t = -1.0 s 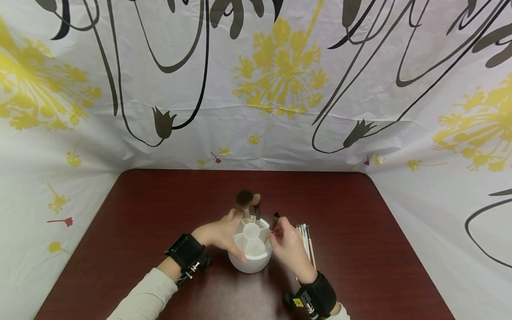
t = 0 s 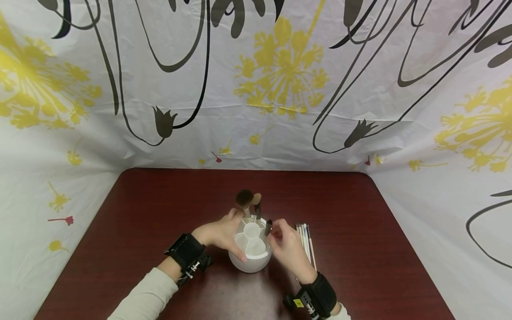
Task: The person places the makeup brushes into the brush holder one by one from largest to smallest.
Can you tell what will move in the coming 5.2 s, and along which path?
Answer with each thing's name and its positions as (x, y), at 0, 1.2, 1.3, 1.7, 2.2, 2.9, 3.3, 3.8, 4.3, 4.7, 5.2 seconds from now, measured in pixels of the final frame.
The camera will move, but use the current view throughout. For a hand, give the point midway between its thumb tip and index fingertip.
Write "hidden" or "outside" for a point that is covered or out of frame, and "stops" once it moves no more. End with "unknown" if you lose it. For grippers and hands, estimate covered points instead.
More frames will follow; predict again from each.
medium dark-bristled makeup brush: (266, 233) (271, 231) (272, 231) (266, 223) (259, 217) stops
pale blue brush with white tip: (306, 236) (306, 236) (306, 236) (306, 236) (306, 236) (307, 237) (307, 237) (307, 237) (309, 235) (310, 231) (308, 224)
right hand: (274, 234) (306, 235) (308, 237) (309, 241) (312, 246) (312, 246) (313, 246) (313, 245) (313, 241) (313, 230) (312, 223)

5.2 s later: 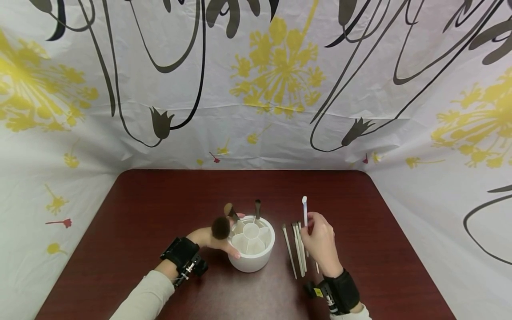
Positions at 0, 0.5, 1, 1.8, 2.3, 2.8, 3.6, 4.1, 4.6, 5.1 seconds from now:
pale blue brush with white tip: (306, 222) (301, 216) (294, 214) (281, 215) (281, 215) (281, 216) (269, 231) stops
right hand: (309, 222) (305, 218) (298, 216) (285, 217) (284, 217) (284, 219) (281, 221) (296, 217) (303, 222) (297, 231)

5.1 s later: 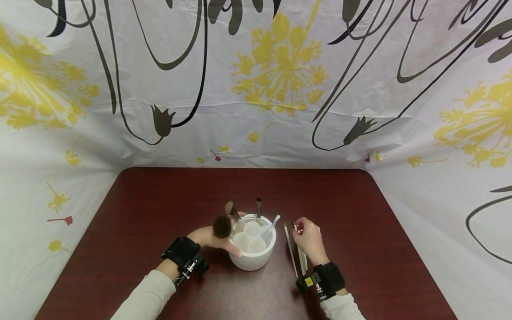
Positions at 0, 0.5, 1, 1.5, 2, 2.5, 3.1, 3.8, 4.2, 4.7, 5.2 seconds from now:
slim white brush with taupe bristles: (291, 250) (291, 250) (291, 249) (291, 248) (291, 247) (291, 244) (291, 233) (292, 227) (291, 223) (291, 218) (290, 216)
right hand: (298, 229) (293, 236) (292, 240) (291, 243) (292, 244) (293, 235) (293, 225) (294, 219) (295, 217) stops

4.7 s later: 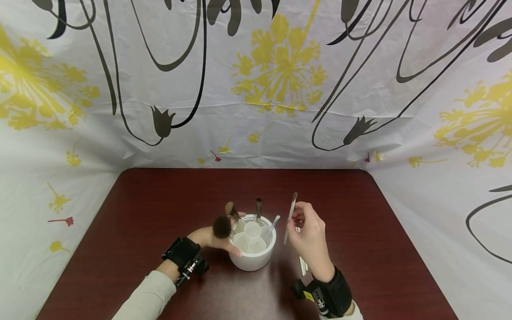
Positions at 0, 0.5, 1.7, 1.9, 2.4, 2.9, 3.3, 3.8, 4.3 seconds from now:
slim white brush with taupe bristles: (290, 219) (289, 216) (279, 218) (278, 220) (278, 224) (277, 227) (276, 228) (270, 232) (270, 232)
right hand: (295, 215) (294, 214) (284, 216) (284, 219) (285, 223) (284, 227) (283, 228) (285, 227) (301, 225)

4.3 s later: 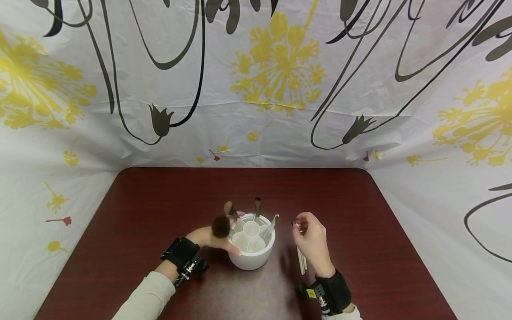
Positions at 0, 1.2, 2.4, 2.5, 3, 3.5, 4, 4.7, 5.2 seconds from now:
thin white brushes with small dark tips: (300, 254) (300, 254) (299, 246) (299, 246) (300, 245) (300, 245) (301, 244) (302, 240) (302, 235)
right hand: (300, 224) (310, 229) (301, 246) (301, 246) (303, 247) (304, 246) (305, 247) (304, 237) (304, 231)

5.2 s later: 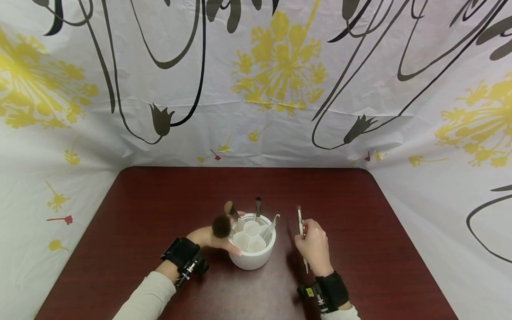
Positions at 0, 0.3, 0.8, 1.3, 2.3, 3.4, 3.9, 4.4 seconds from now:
thin white brushes with small dark tips: (302, 236) (302, 232) (300, 229) (299, 226) (298, 220) (290, 218) (288, 219) (284, 223)
right hand: (305, 231) (304, 229) (304, 228) (304, 226) (302, 222) (293, 221) (290, 221) (287, 224)

